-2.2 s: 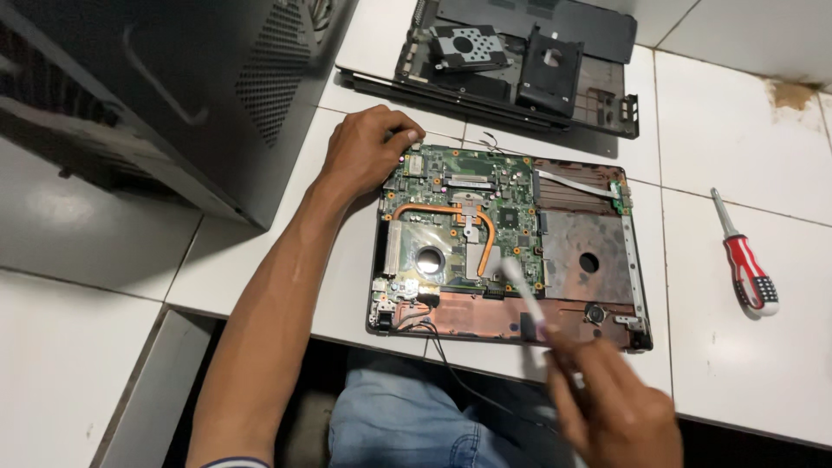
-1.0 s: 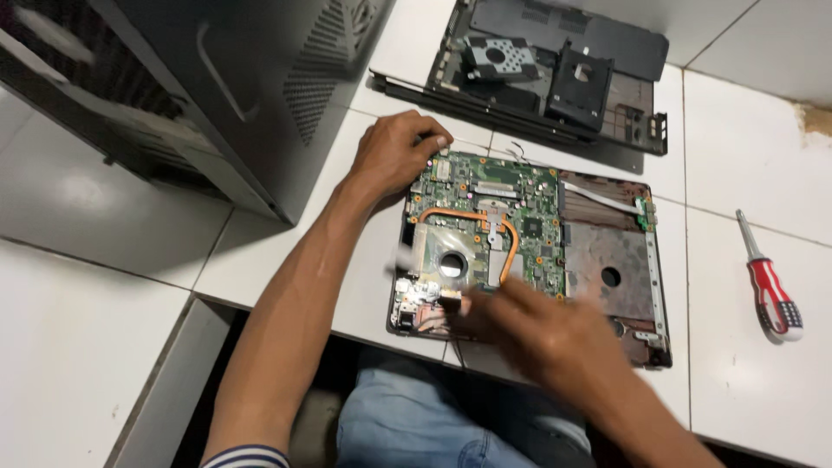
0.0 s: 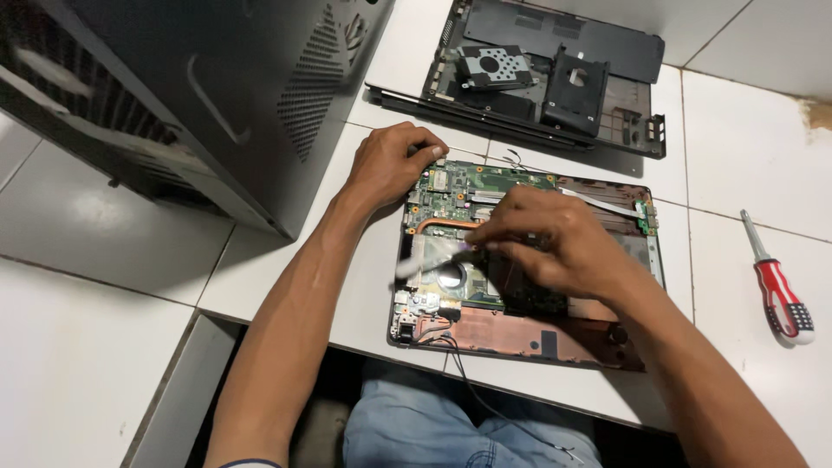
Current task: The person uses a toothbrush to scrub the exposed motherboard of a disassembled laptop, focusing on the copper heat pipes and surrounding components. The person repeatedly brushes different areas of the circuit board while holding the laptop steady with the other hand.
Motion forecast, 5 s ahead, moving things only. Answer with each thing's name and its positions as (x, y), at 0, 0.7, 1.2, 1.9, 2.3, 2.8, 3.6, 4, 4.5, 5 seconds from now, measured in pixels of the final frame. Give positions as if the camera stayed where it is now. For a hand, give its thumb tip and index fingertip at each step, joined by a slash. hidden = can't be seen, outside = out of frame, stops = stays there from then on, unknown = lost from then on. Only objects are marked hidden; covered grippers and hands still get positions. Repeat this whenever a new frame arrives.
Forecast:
white and purple toothbrush: (463, 248) (479, 213) (472, 183) (505, 196) (477, 176) (434, 211) (420, 233) (421, 211) (437, 183) (487, 203)
open laptop chassis with exposed motherboard: (526, 264) (532, 264) (536, 260) (534, 261) (536, 259) (538, 257) (542, 261) stops
left hand: (441, 147)/(443, 153) (412, 162)/(425, 150) (416, 162)/(428, 147) (415, 161)/(428, 148) (413, 161)/(428, 143) (416, 160)/(428, 141) (415, 160)/(432, 147) (413, 161)/(432, 150) (416, 165)/(431, 148) (432, 180)/(442, 153)
right hand: (488, 245)/(469, 239) (489, 234)/(478, 216) (502, 203)/(477, 183) (524, 211)/(510, 193) (496, 199)/(484, 186) (455, 258)/(443, 230) (414, 268)/(415, 273) (413, 244)/(415, 250) (430, 213)/(435, 218) (493, 249)/(492, 221)

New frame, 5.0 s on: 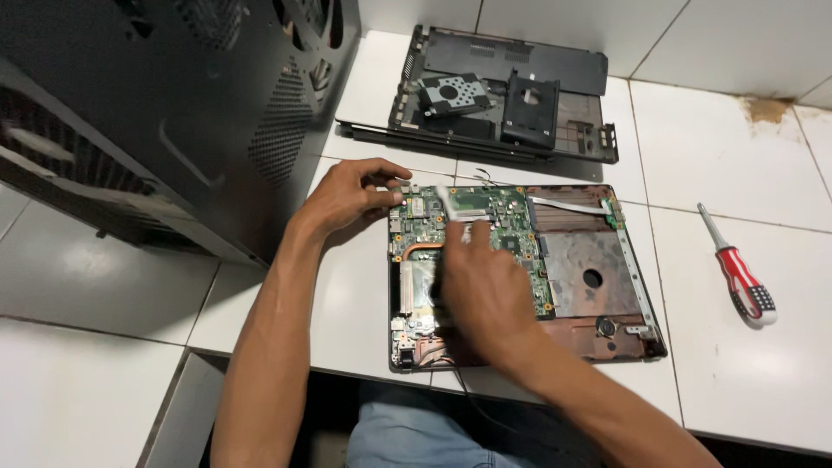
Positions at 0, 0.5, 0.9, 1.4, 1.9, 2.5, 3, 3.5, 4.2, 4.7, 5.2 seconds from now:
white and purple toothbrush: (455, 222) (556, 299) (551, 315) (545, 368) (534, 378) (543, 372) (526, 387) (533, 390) (556, 361) (561, 349) (559, 331)
left hand: (403, 205)/(411, 180) (397, 182)/(422, 174) (478, 237)/(483, 201) (478, 234)/(482, 201) stops
right hand: (465, 265)/(461, 238) (561, 374)/(563, 311) (550, 366)/(554, 327) (561, 404)/(549, 380) (552, 405)/(542, 388) (549, 401)/(549, 377) (537, 410)/(529, 389) (547, 415)/(533, 395) (567, 398)/(562, 370) (570, 384)/(566, 356) (567, 368)/(565, 343)

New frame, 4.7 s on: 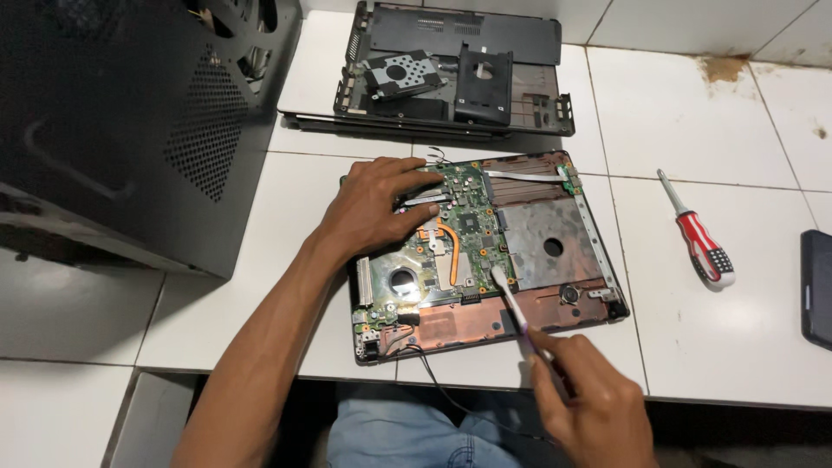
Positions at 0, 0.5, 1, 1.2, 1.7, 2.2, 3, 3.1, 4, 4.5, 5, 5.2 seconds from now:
white and purple toothbrush: (524, 328) (521, 310) (512, 315) (512, 333) (531, 198) (526, 190) (526, 183) (522, 166) (503, 171) (435, 178) (416, 164) (412, 161)
left hand: (435, 209)/(439, 177) (437, 211)/(440, 177) (435, 209)/(439, 178) (436, 210)/(440, 177) (438, 207)/(441, 178) (431, 195)/(436, 173) (360, 180)/(359, 166) (361, 181)/(358, 167) (359, 180)/(356, 167) (353, 172)/(357, 168) stops
right hand: (535, 362)/(529, 334) (530, 346)/(527, 322) (519, 351)/(517, 325) (525, 375)/(517, 341) (567, 226)/(541, 202) (543, 191)/(537, 180) (537, 188)/(523, 174) (543, 177)/(527, 161) (525, 177)/(513, 168) (450, 184)/(432, 176) (439, 169)/(415, 162) (434, 166)/(412, 160)

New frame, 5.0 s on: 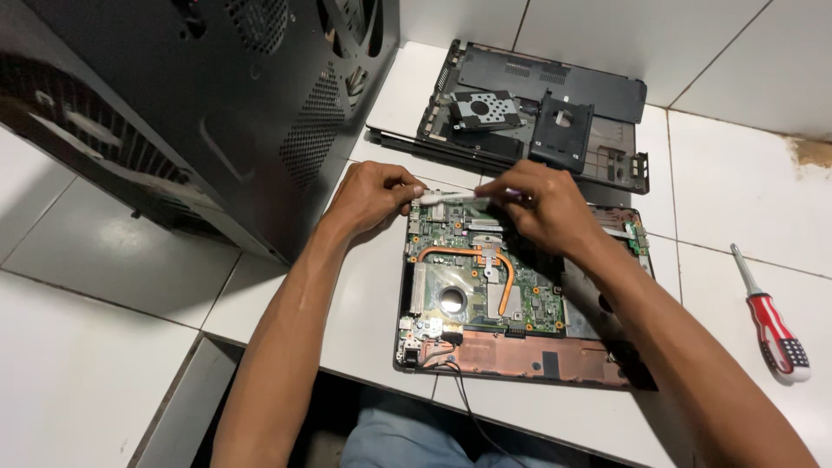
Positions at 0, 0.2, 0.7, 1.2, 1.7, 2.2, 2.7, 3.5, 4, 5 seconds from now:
white and purple toothbrush: (482, 196) (479, 193) (465, 205) (477, 195) (495, 198) (593, 258) (606, 274) (613, 321) (583, 346) (569, 348)
right hand: (503, 205)/(483, 195) (499, 201)/(479, 193) (486, 213)/(471, 208) (491, 204)/(474, 196) (514, 213)/(498, 197) (611, 273)/(594, 254) (623, 287)/(611, 268) (636, 342)/(622, 317) (609, 363)/(590, 347) (608, 375)/(579, 350)

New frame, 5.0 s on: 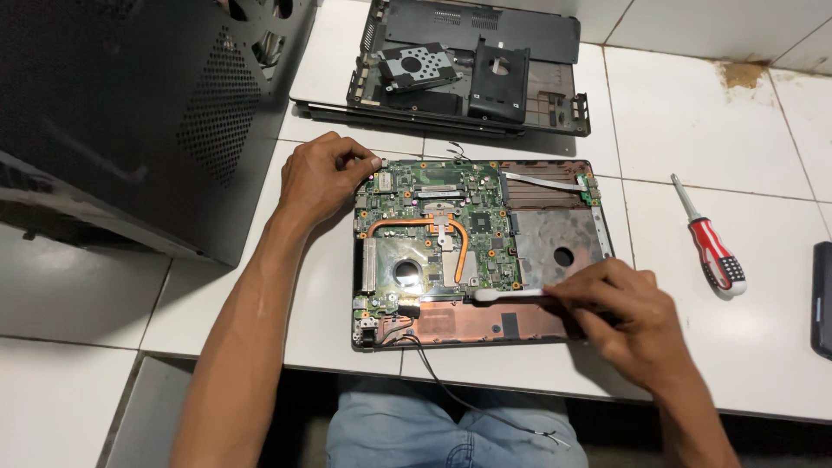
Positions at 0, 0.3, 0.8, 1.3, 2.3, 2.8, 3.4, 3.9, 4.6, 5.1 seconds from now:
white and purple toothbrush: (541, 294) (549, 287) (473, 299) (430, 315) (410, 288) (413, 263) (443, 195) (415, 191) (505, 204) (535, 217)
right hand: (580, 312)/(550, 294) (574, 297)/(555, 287) (509, 313)/(488, 298) (472, 321)/(437, 311) (437, 310)/(418, 284) (456, 272)/(423, 261) (476, 206)/(450, 191) (435, 201)/(417, 192) (530, 222)/(511, 203) (555, 231)/(538, 213)

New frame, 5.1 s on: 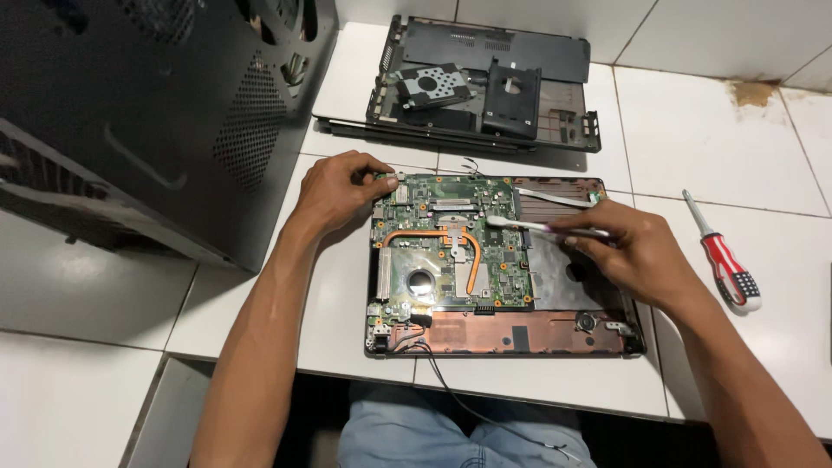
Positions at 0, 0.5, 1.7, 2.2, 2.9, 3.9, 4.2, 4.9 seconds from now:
white and purple toothbrush: (549, 229) (581, 266) (622, 256) (615, 251) (609, 223) (523, 233) (512, 240) (534, 192)
left hand: (392, 182)/(390, 177) (393, 181)/(391, 176) (458, 214)/(469, 180) (458, 214)/(469, 179) (458, 214)/(471, 180) (458, 211)/(469, 179) (455, 208)/(466, 177) (381, 183)/(380, 165)
right hand: (568, 242)/(552, 224) (607, 283)/(586, 264) (625, 270)/(629, 257) (622, 263)/(625, 250) (609, 240)/(611, 226) (528, 263)/(527, 244) (522, 262)/(513, 243) (547, 199)/(534, 182)

